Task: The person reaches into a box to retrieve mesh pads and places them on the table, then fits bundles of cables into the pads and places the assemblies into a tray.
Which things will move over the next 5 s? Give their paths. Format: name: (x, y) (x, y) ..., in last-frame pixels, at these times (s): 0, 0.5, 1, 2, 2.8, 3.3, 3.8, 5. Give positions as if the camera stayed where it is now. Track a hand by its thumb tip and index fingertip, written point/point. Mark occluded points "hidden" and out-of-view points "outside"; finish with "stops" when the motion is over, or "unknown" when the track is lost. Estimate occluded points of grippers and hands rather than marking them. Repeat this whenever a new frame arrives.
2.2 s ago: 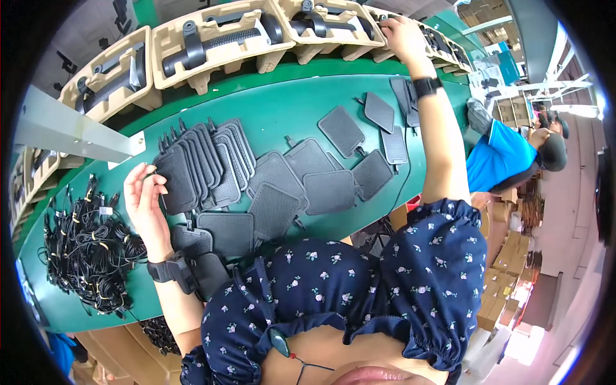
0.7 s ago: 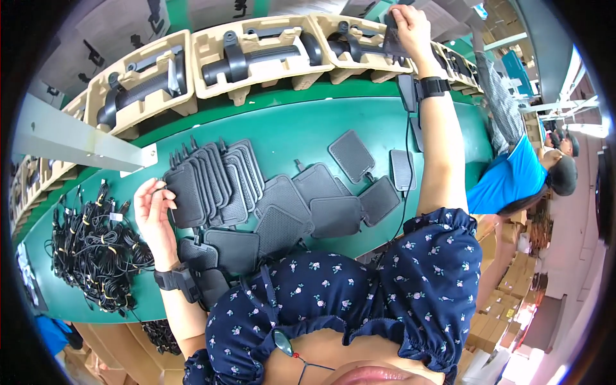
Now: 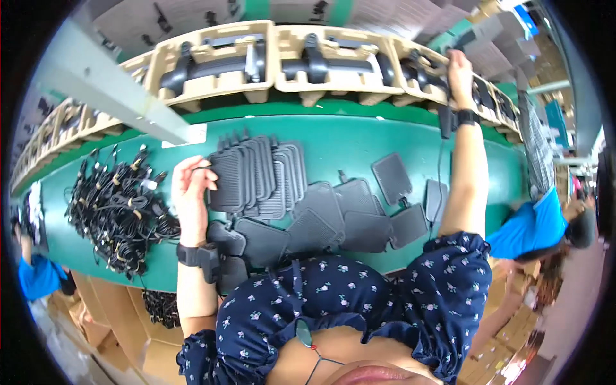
coiled black cable bundle: hidden hidden hidden hidden (156, 219) (207, 116) (234, 191) (455, 76)
left hand: (203, 172)/(200, 158) (195, 173)/(193, 160) (194, 173)/(192, 160) (220, 170)/(224, 161) (238, 172)/(241, 145) (229, 216)/(213, 214) (223, 184)/(254, 191) (192, 169)/(189, 158)
right hand: (451, 53)/(447, 53) (452, 40)/(450, 40) (458, 45)/(457, 44) (266, 108)/(253, 94) (162, 221)/(147, 210) (205, 137)/(206, 119) (243, 198)/(212, 160) (458, 71)/(464, 70)

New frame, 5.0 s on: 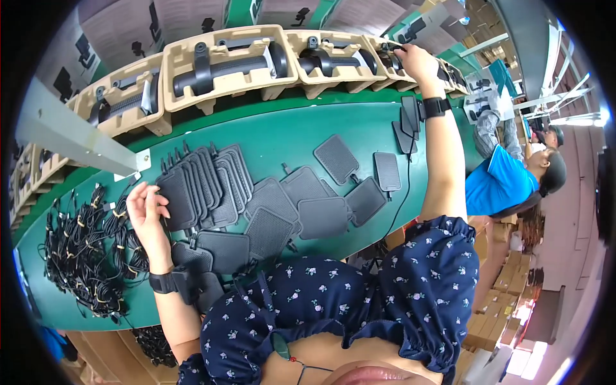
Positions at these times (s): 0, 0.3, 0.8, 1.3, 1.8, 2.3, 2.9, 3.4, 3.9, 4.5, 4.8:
black mesh pad: (337, 159) (337, 159) (337, 159) (337, 159) (337, 159) (331, 152) (334, 149) (392, 76) (381, 56) hidden hidden
left hand: (152, 193)/(147, 183) (148, 195)/(144, 184) (149, 198)/(144, 186) (148, 200)/(145, 188) (146, 206)/(143, 196) (151, 191)/(150, 180) (152, 193)/(151, 181) (150, 194)/(149, 183) (151, 197)/(150, 187) (184, 185)/(179, 175) (196, 183)/(188, 178)
right hand: (396, 49)/(402, 47) (383, 47)/(388, 46) (384, 49)/(391, 50) (387, 49)/(389, 47) (377, 58)/(374, 52) (326, 173)/(330, 137) (332, 171)/(333, 140) (402, 69)/(408, 64) (392, 53)/(400, 47) (138, 193)/(128, 186) (131, 206)/(120, 193)

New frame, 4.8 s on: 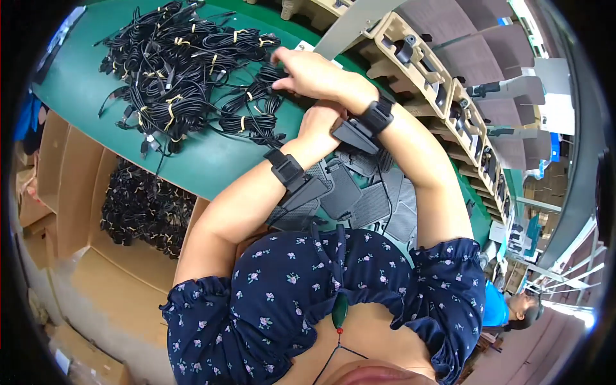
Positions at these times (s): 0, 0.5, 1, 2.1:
coiled black cable bundle: (270, 75) (377, 119) (365, 143) (486, 158)
left hand: (350, 124)/(346, 115) (348, 94)/(364, 74) (362, 120)/(365, 132) (296, 81)/(298, 74)
right hand: (280, 81)/(281, 63) (383, 128)/(379, 103) (368, 147)/(374, 103) (487, 151)/(488, 155)

